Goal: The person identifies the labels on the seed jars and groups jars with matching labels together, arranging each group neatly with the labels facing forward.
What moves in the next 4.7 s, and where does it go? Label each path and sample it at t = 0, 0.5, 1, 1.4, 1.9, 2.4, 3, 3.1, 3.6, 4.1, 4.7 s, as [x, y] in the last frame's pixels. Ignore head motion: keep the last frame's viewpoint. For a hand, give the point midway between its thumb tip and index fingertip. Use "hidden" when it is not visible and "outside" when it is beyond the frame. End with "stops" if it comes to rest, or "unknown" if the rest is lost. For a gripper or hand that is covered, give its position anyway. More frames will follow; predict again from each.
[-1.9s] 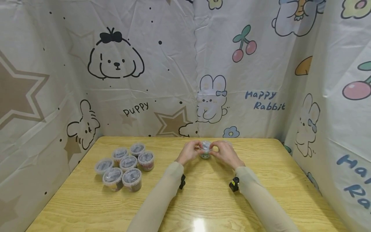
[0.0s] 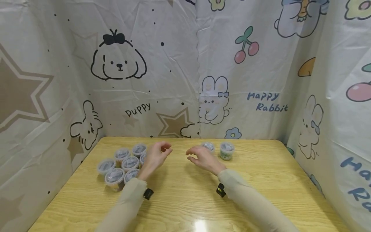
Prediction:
clear seed jar with purple label: [144, 158] [144, 158] [144, 158] [144, 158] [150, 162] [152, 163] [158, 162] [160, 161] [170, 156] [182, 154] [186, 152]
left hand: [173, 147] [164, 150] [153, 156] [149, 159] [150, 161] [151, 164] [157, 164] [158, 163] [169, 157] [179, 152] [182, 147]
right hand: [187, 156] [178, 159] [166, 160] [160, 159] [156, 159] [158, 161] [162, 161] [164, 160] [174, 154] [185, 150] [190, 146]

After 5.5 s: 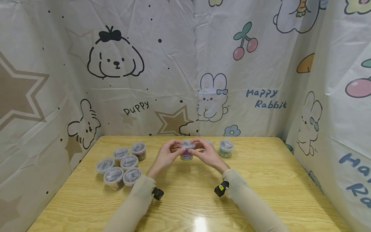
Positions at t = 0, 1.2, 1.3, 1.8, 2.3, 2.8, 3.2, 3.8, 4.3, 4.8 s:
clear seed jar with purple label: [187, 151] [198, 152] [199, 152] [206, 155] [213, 158] [220, 161] [226, 162] [231, 163] stops
left hand: [184, 146] [194, 148] [195, 148] [202, 151] [208, 155] [216, 158] [220, 159] [224, 161] stops
right hand: [189, 146] [201, 148] [202, 148] [211, 152] [216, 156] [224, 160] [231, 161] [235, 162] [237, 164] [238, 164]

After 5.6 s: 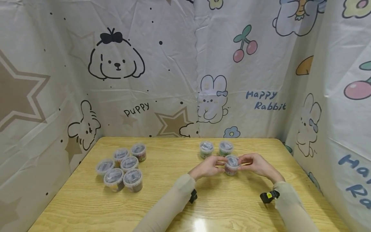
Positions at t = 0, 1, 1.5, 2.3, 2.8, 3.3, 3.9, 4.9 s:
left hand: [225, 164] [213, 159] [201, 161] [178, 159] [162, 156] [148, 156] [135, 157] [135, 179]
right hand: [237, 165] [227, 153] [214, 154] [193, 162] [184, 166] [175, 170] [165, 172] [140, 178]

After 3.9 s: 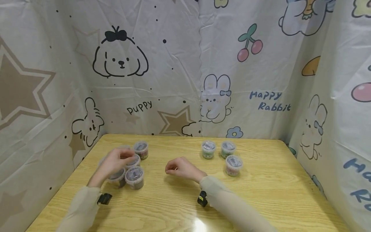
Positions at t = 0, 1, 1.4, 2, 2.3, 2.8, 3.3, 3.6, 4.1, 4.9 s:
clear seed jar with purple label: [134, 178] [135, 178] [136, 178] [145, 176] [153, 169] [163, 163] [173, 159] [178, 158] [181, 156] [185, 155]
left hand: [137, 155] [136, 177] [137, 177] [147, 173] [156, 167] [162, 162] [171, 157] [176, 156] [178, 151] [183, 149]
right hand: [166, 171] [141, 176] [142, 176] [151, 173] [160, 166] [169, 160] [177, 156] [182, 154] [186, 152] [189, 150]

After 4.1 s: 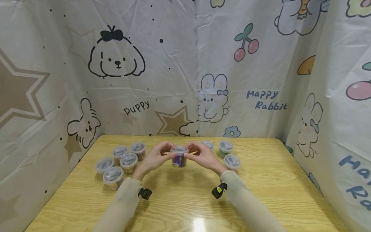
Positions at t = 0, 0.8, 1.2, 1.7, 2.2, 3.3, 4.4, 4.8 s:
clear seed jar with purple label: [179, 157] [183, 155] [185, 154] [186, 155] stops
left hand: [176, 151] [180, 149] [183, 148] [182, 150] [183, 148] [182, 147] [183, 149] [184, 150]
right hand: [184, 152] [187, 150] [189, 148] stops

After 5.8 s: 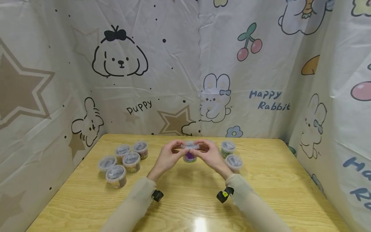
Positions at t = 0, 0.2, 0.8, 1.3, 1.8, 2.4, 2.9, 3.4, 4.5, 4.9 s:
clear seed jar with purple label: [190, 153] [190, 152] [190, 153] [191, 152] [192, 152] [196, 154] [201, 157] [205, 159] [210, 164] [210, 164]
left hand: [187, 147] [187, 146] [187, 146] [188, 144] [189, 145] [194, 149] [198, 153] [202, 157] [207, 165] [207, 166]
right hand: [191, 146] [193, 146] [193, 146] [194, 145] [196, 145] [199, 150] [205, 154] [209, 158] [214, 166] [214, 166]

